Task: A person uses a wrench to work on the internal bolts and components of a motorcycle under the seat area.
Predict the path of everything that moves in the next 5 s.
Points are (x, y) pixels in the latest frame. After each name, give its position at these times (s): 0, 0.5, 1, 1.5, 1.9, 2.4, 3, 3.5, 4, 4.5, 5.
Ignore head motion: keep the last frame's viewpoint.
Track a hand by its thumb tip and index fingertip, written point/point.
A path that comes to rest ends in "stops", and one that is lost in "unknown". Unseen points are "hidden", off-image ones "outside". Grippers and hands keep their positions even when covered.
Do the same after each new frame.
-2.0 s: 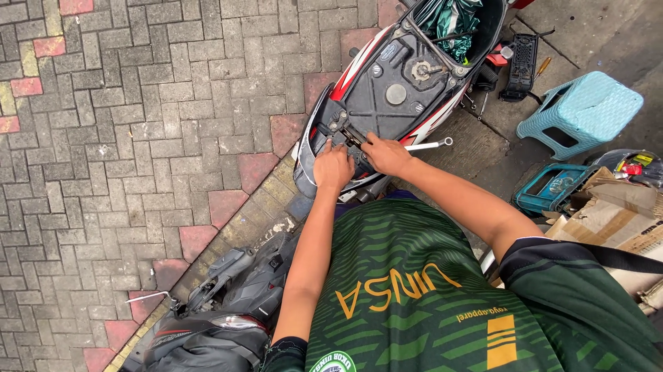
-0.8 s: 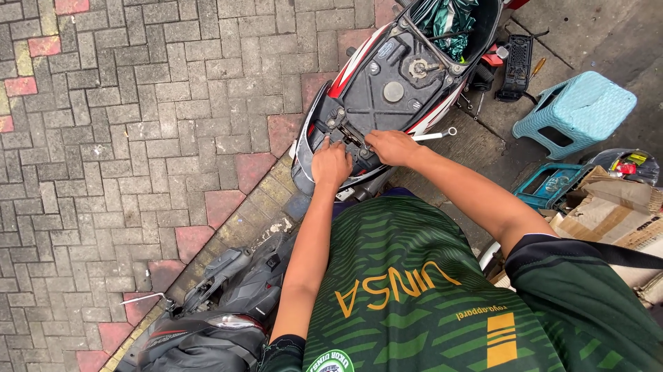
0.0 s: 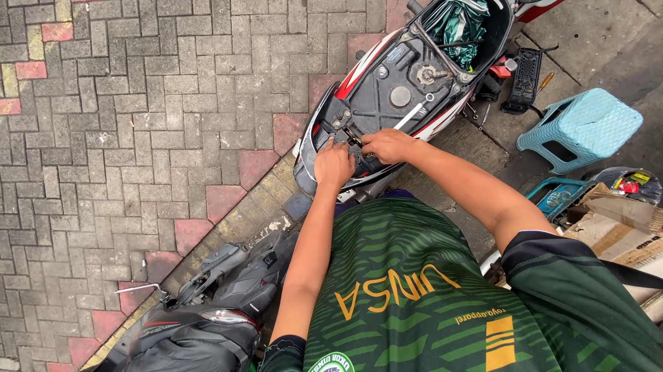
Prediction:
silver ring wrench: (400, 124) (411, 133) (422, 143) (402, 117) (392, 116) (415, 154) (403, 184) (379, 197) (373, 200) (370, 205) (350, 189)
left hand: (353, 156)/(348, 148) (352, 156)/(348, 149) (350, 157)/(347, 148) (349, 154)/(347, 149) (347, 155)/(346, 150) (347, 153)/(347, 149) (348, 164)/(342, 154) (333, 166)/(337, 157) (331, 163)/(332, 157) (331, 161)/(328, 161) (320, 153)/(319, 153)
right hand: (371, 153)/(367, 154) (372, 159)/(372, 160) (378, 149)/(376, 150) (372, 151)/(370, 151) (368, 157)/(368, 157) (368, 158)/(369, 158) (362, 157)/(364, 159) (359, 161)/(362, 153) (356, 164)/(357, 158) (359, 156)/(359, 153) (359, 139)/(363, 133)

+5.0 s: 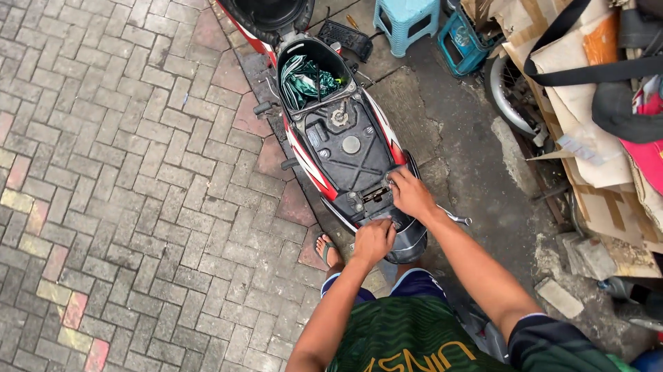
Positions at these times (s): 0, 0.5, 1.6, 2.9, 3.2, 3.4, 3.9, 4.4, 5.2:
silver ring wrench: (439, 209) (379, 251) (362, 210) (364, 258) (358, 244) (356, 246) (360, 239) (352, 246) (355, 235)
left hand: (394, 226)/(392, 226) (385, 269)/(383, 265) (331, 199)/(337, 197) (354, 208)/(361, 203) (353, 203)/(358, 203) (352, 204)/(357, 201) (350, 200)/(355, 195) (362, 205)/(359, 204) (360, 200)/(362, 202)
right hand: (392, 186)/(388, 181) (380, 214)/(380, 205) (359, 208)/(360, 206) (363, 257)/(363, 256) (361, 239)/(359, 240) (356, 241)/(355, 243) (359, 232)/(357, 240) (347, 237)/(357, 234) (356, 229)/(361, 224)

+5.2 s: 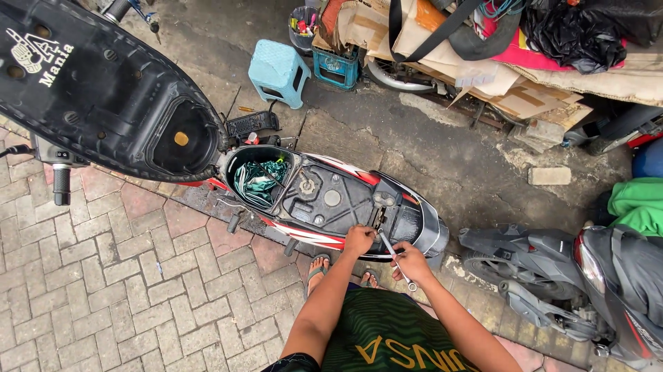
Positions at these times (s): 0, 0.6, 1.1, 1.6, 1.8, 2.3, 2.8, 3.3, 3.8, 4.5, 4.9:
silver ring wrench: (397, 260) (397, 266) (394, 268) (397, 268) (396, 266) (397, 264) (395, 266) (372, 263) (358, 252) (397, 254) (406, 245)
left hand: (374, 231)/(376, 231) (375, 231)/(376, 231) (374, 230)/(375, 230) (375, 234)/(375, 231) (374, 233)/(373, 232) (372, 232)/(374, 231) (371, 232)/(374, 233) (371, 241)/(376, 234) (334, 222)/(340, 219) (371, 236)/(375, 228) (376, 239)/(378, 229)
right hand: (394, 255)/(393, 248) (396, 261)/(394, 254) (393, 265)/(391, 258) (395, 263)/(393, 256) (394, 263)/(392, 258) (402, 265)/(399, 268) (399, 268)/(396, 281) (375, 274)/(365, 281) (349, 260)/(338, 257) (404, 262)/(399, 272) (414, 247)/(420, 261)

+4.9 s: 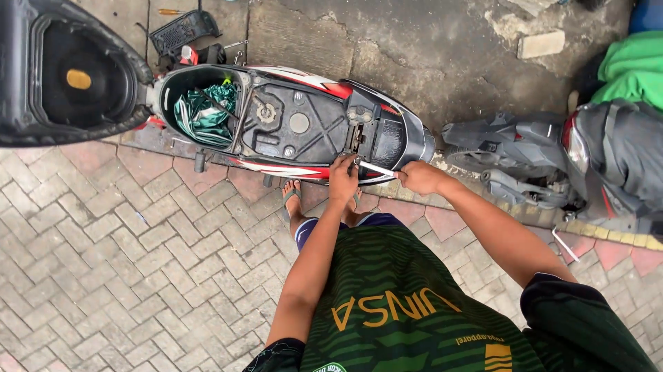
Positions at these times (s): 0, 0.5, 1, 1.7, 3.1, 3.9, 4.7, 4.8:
silver ring wrench: (388, 173) (388, 176) (369, 194) (332, 201) (387, 176) (395, 169) (372, 191) (367, 193)
right hand: (397, 174)/(405, 186) (396, 181)/(409, 199) (371, 201)/(367, 213) (329, 197)/(328, 194) (395, 180)/(393, 179) (397, 167)/(404, 177) (375, 198)/(375, 218) (368, 199)/(365, 219)

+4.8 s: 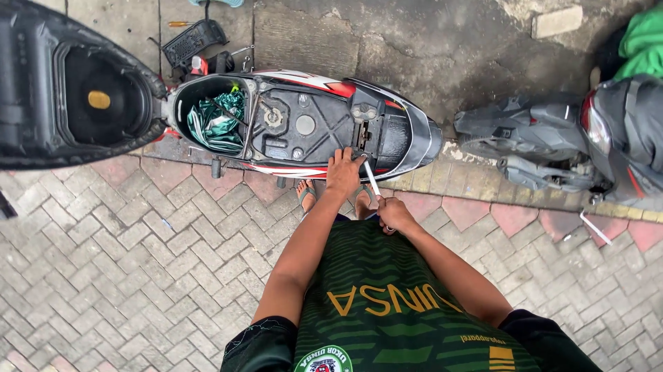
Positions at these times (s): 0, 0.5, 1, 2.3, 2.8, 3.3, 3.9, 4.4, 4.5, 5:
silver ring wrench: (376, 191) (339, 191) (342, 188) (390, 170) (389, 179) (376, 185) (343, 185) (342, 174) (343, 172) (393, 122)
left hand: (353, 172)/(363, 160) (350, 167)/(361, 163) (327, 161)/(340, 142) (358, 176)/(357, 157) (359, 176)/(361, 157) (355, 173)/(362, 158) (350, 166)/(362, 156) (303, 172)/(312, 147) (301, 173)/(311, 149) (335, 165)/(331, 152)
right hand: (377, 196)/(376, 216) (333, 190)/(320, 203) (337, 190)/(329, 186) (397, 171)/(375, 164) (398, 187)/(378, 169) (384, 200)/(374, 173) (338, 190)/(351, 176) (333, 168)/(336, 168) (334, 168)/(339, 166) (394, 114)/(387, 108)

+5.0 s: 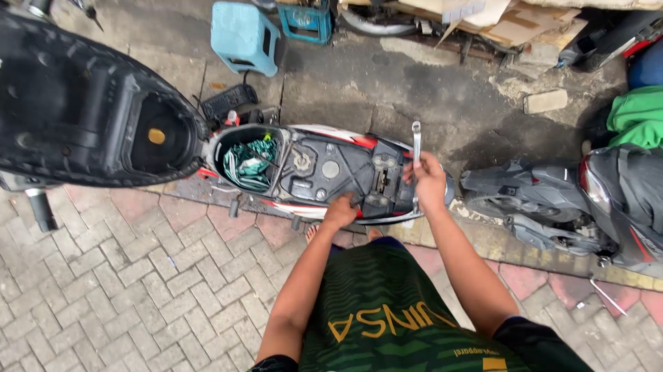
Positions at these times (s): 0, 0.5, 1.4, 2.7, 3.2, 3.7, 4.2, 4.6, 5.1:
silver ring wrench: (416, 167) (420, 160) (375, 159) (407, 164) (385, 159) (406, 165) (417, 172) (378, 160) (365, 168)
left hand: (358, 206)/(354, 194) (375, 219)/(369, 207) (371, 217)/(366, 208) (373, 210)/(351, 191) (373, 212)/(348, 197) stops
right hand: (417, 160)/(411, 155) (400, 177)/(407, 177) (380, 191)/(381, 180) (387, 186)/(394, 182) (384, 190)/(387, 182) (388, 192)/(392, 187) (386, 192)/(386, 195) (380, 196)/(384, 191) (383, 201)/(386, 194)

